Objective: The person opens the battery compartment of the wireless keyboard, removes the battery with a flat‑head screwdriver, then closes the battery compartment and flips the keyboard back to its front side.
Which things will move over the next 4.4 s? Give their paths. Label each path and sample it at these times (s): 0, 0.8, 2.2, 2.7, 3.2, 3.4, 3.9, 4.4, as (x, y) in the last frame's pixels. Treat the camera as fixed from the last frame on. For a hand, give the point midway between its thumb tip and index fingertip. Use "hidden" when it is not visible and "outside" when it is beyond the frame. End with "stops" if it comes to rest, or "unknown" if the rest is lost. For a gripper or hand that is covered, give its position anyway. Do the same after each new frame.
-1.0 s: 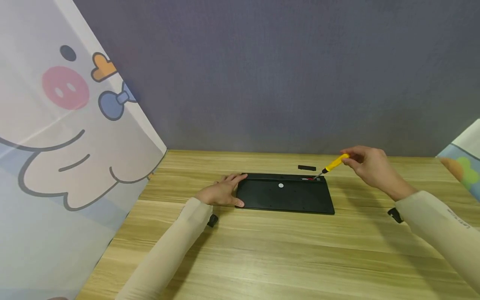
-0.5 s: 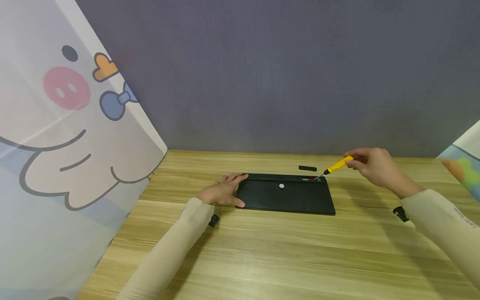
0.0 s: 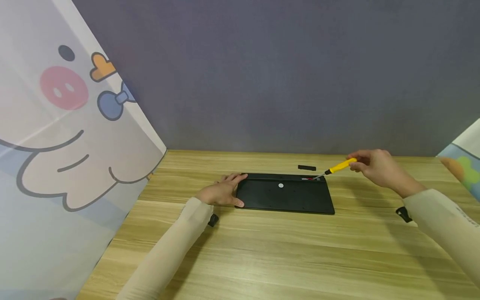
right hand: (354, 163) (358, 166) (359, 173) stops

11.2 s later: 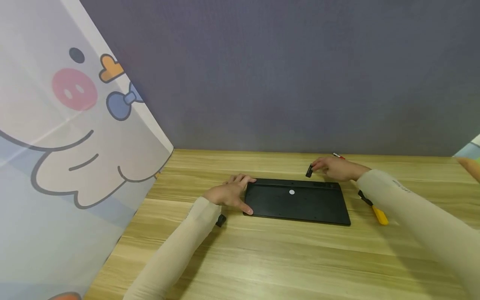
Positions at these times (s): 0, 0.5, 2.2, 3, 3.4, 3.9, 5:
red and silver battery: (338, 156) (338, 156) (337, 159) (284, 163) (275, 165) stops
right hand: (322, 172) (317, 174) (345, 164) (291, 165) (282, 168) (290, 158) (329, 172)

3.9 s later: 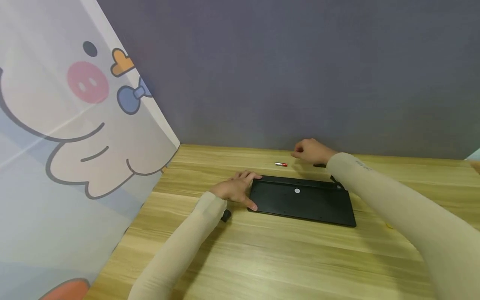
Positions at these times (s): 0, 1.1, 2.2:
left hand: (261, 195) (263, 173) (261, 193)
right hand: (296, 158) (336, 173) (328, 168)

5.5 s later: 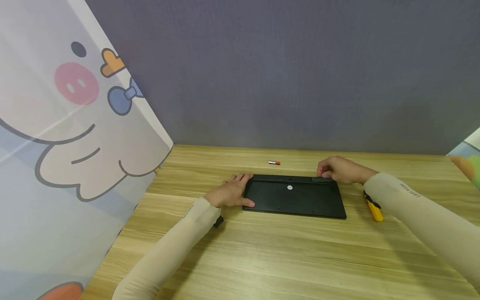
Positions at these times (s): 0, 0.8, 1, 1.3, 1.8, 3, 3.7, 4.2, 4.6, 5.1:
left hand: (255, 192) (254, 192) (254, 191) (254, 191) (254, 192) (254, 191) (249, 192) (247, 193) stops
right hand: (325, 178) (323, 178) (324, 178) (324, 179) (323, 181) (319, 182) (287, 194) (273, 197) (272, 196) (272, 185)

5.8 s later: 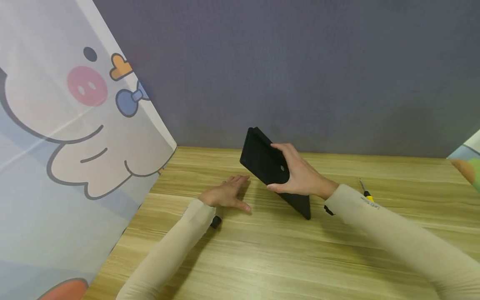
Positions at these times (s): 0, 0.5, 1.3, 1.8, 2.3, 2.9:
black wireless keyboard: (278, 172) (272, 165) (296, 168) (298, 171) (296, 175) (294, 183)
right hand: (270, 166) (273, 159) (314, 151) (322, 157) (329, 166) (334, 188)

